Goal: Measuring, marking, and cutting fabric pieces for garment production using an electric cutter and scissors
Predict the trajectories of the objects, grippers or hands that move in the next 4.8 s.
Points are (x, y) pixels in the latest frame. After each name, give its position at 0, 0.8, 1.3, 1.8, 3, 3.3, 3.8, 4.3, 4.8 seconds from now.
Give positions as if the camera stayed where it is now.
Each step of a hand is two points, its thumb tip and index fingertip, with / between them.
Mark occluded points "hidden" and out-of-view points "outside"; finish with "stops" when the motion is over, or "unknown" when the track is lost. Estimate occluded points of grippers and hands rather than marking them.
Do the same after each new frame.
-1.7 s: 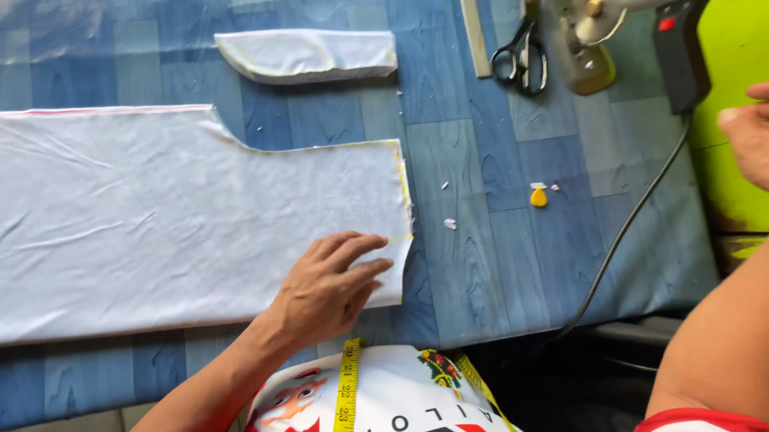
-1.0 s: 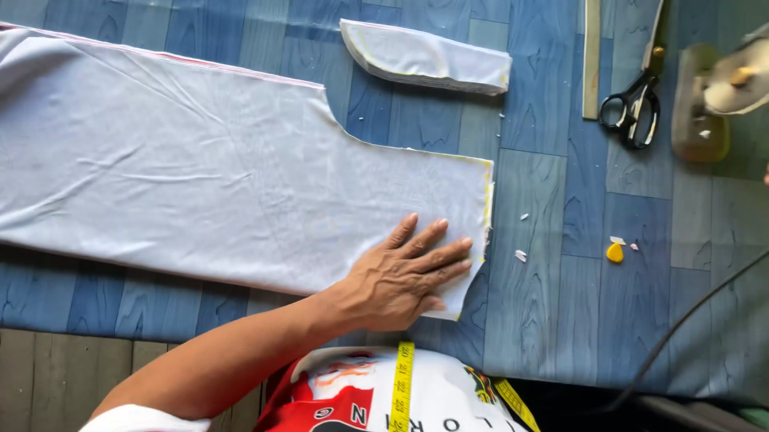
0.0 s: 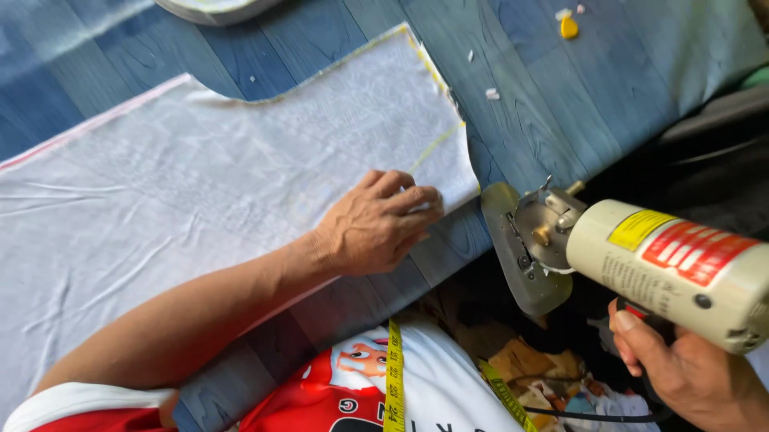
cream electric rotary fabric cutter: (637, 258) (610, 303) (611, 300) (618, 295) (621, 290) (610, 278) (601, 263) (581, 239) (566, 211)
large folded white fabric panel: (192, 216) (200, 201) (206, 198) (208, 197) (216, 197) (221, 193) stops
left hand: (424, 230)/(442, 211) (415, 238)/(436, 204) (413, 236)/(436, 201) (416, 238)/(439, 190) (422, 247)/(452, 194) (428, 233)/(449, 186) (414, 202)/(431, 122) (408, 203)/(428, 123) (406, 202)/(426, 122)
right hand: (618, 319)/(613, 323) (568, 348)/(603, 350) (568, 355)/(595, 328) (590, 362)/(582, 326) (583, 354)/(588, 320) (559, 336)/(583, 303) (544, 314)/(560, 293) (516, 274)/(523, 277) (488, 247)/(488, 265)

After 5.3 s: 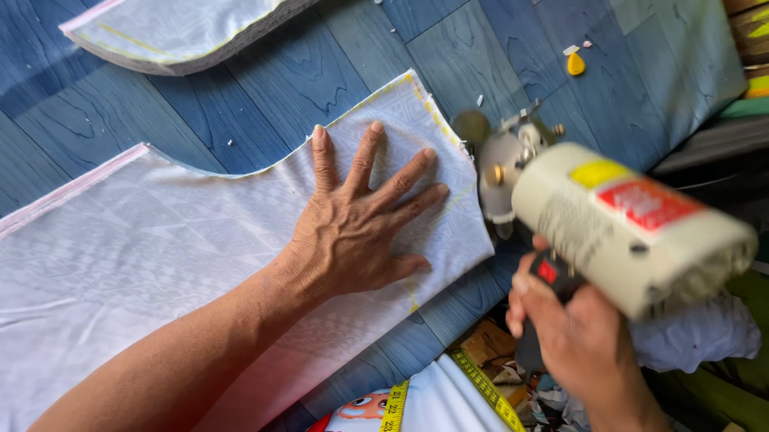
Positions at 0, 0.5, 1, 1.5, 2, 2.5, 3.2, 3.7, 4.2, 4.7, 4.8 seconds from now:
cream electric rotary fabric cutter: (601, 218) outside (708, 174) (673, 237) (640, 230) (637, 222) (642, 220) (636, 216) (633, 210) (620, 192) (620, 188)
large folded white fabric panel: (198, 270) (219, 303) (215, 309) (220, 298) (211, 304) (214, 293) stops
left hand: (424, 271)/(445, 186) (519, 319)/(525, 300) (466, 260)/(463, 244) (474, 263)/(465, 258) (466, 259)/(463, 252) (466, 250)/(467, 242) (452, 261)/(477, 227) stops
right hand: (521, 276)/(535, 250) (689, 90)/(715, 49) (696, 243)/(702, 258) (640, 297)/(694, 219) (608, 297)/(620, 253) (599, 286)/(588, 256) (594, 277)/(589, 275) (582, 273)/(579, 262) (575, 269)/(574, 270) (564, 254)/(575, 268) (563, 253)/(568, 256)

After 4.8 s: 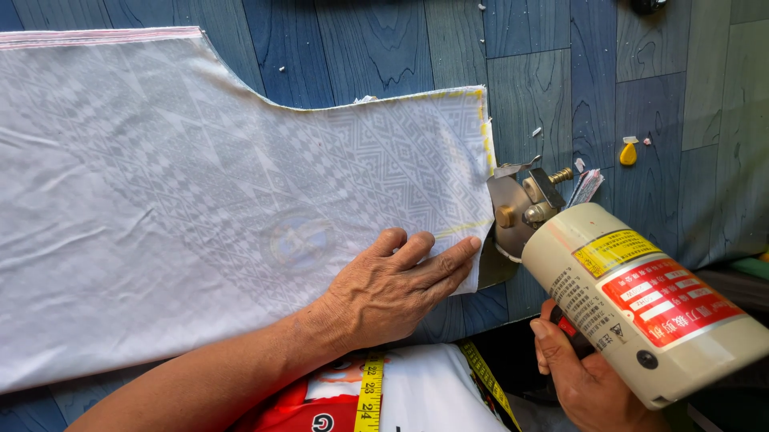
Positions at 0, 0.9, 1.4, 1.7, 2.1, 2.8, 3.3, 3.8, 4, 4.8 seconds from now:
cream electric rotary fabric cutter: (615, 286) (612, 237) (612, 167) (610, 130) (610, 73) stops
folded pink-and-white fabric scrap: (586, 188) (586, 188) (586, 188) (586, 188) (586, 188) (586, 188) (586, 188) (560, 214) (570, 239) (526, 284)
thin white fabric strip: hidden hidden (508, 154) (508, 154) (508, 154) (508, 154) (568, 152) (596, 224) (637, 276) hidden
left hand: (432, 283)/(468, 259) (434, 283)/(467, 260) (434, 287)/(463, 267) (434, 286)/(463, 266) (434, 293)/(462, 269) (452, 295)/(463, 278) (457, 303)/(465, 285) (463, 310)/(478, 291) (456, 299)/(475, 290) (457, 299)/(477, 290)
right hand: (535, 321)/(538, 326) (535, 282)/(538, 310) (536, 232)/(542, 222) (533, 205)/(543, 185) (527, 161)/(530, 144) (538, 165)/(553, 177) (563, 148)/(567, 151) (552, 218)/(553, 208) (577, 260)/(580, 250) (544, 293)/(553, 285)

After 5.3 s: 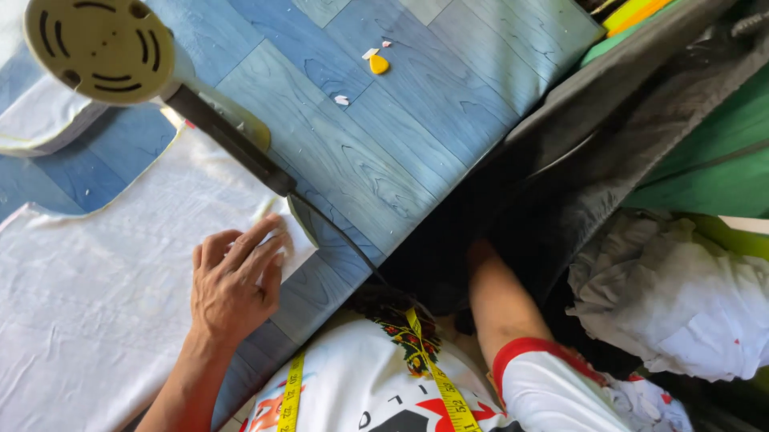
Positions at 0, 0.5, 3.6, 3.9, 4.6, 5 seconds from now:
yellow measuring tape: (291, 394) (291, 394) (291, 394) (333, 390) outside outside
left hand: (271, 255)/(283, 240) (257, 283)/(258, 260) (225, 239)/(222, 208) (262, 392)/(292, 378) outside outside
right hand: (502, 191)/(501, 197) (559, 200)/(545, 197) unknown

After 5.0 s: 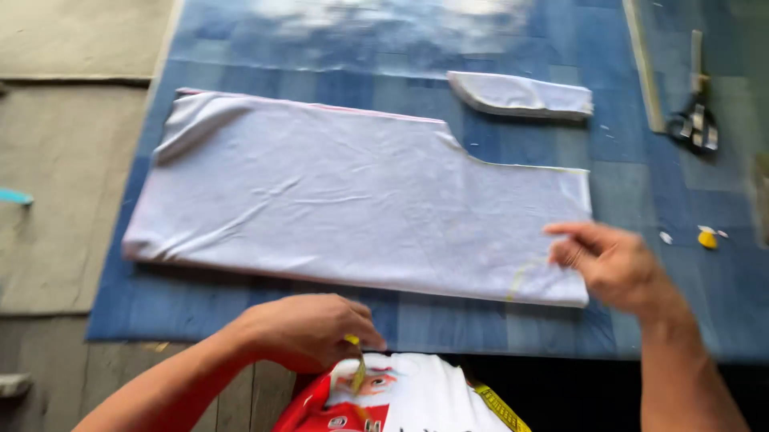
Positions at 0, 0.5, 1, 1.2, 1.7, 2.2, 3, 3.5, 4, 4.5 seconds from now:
small curved patterned fabric piece: (521, 94) (521, 94) (524, 94) (527, 94) (535, 91) (577, 98) (524, 140) (517, 142) stops
yellow measuring tape: (357, 364) (421, 374) stops
left hand: (353, 351)/(382, 357) (487, 80)/(480, 70) (476, 84)/(473, 84) (474, 78)/(476, 80) (480, 81)/(480, 76) (530, 118)/(510, 104) (496, 150)/(500, 143) (495, 164)/(498, 146) (499, 171)/(501, 148) (467, 137)/(457, 135)
right hand: (556, 248)/(548, 232) (623, 97)/(618, 91) (576, 92)/(576, 87) (582, 88)/(578, 84) (589, 82)/(592, 80) (619, 90)/(619, 90) (600, 156)/(575, 150) (595, 150)/(578, 148) (594, 152)/(577, 149) (574, 148)/(578, 146)

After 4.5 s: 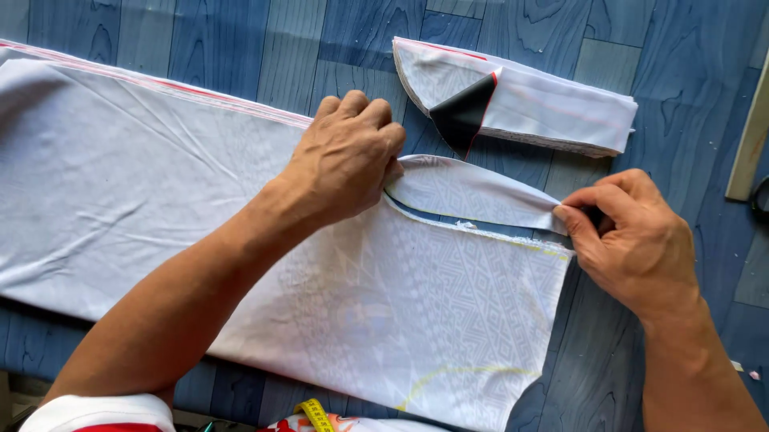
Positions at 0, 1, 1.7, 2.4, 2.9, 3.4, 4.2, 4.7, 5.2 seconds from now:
small curved patterned fabric piece: (471, 192) (514, 97) (508, 105) stops
yellow measuring tape: (316, 415) (316, 415) outside (430, 304) (441, 301) (433, 292) outside (427, 267) (407, 238)
left hand: (399, 162)/(383, 157) (421, 46)/(435, 36) outside outside (282, 363)/(321, 340) (195, 350)/(273, 297) outside (358, 259)/(373, 245) (364, 159)/(357, 152)
right hand: (563, 209)/(570, 208) (621, 124)/(611, 115) (515, 389)/(495, 375) outside outside outside outside outside/(452, 392) (427, 395)/(406, 354)

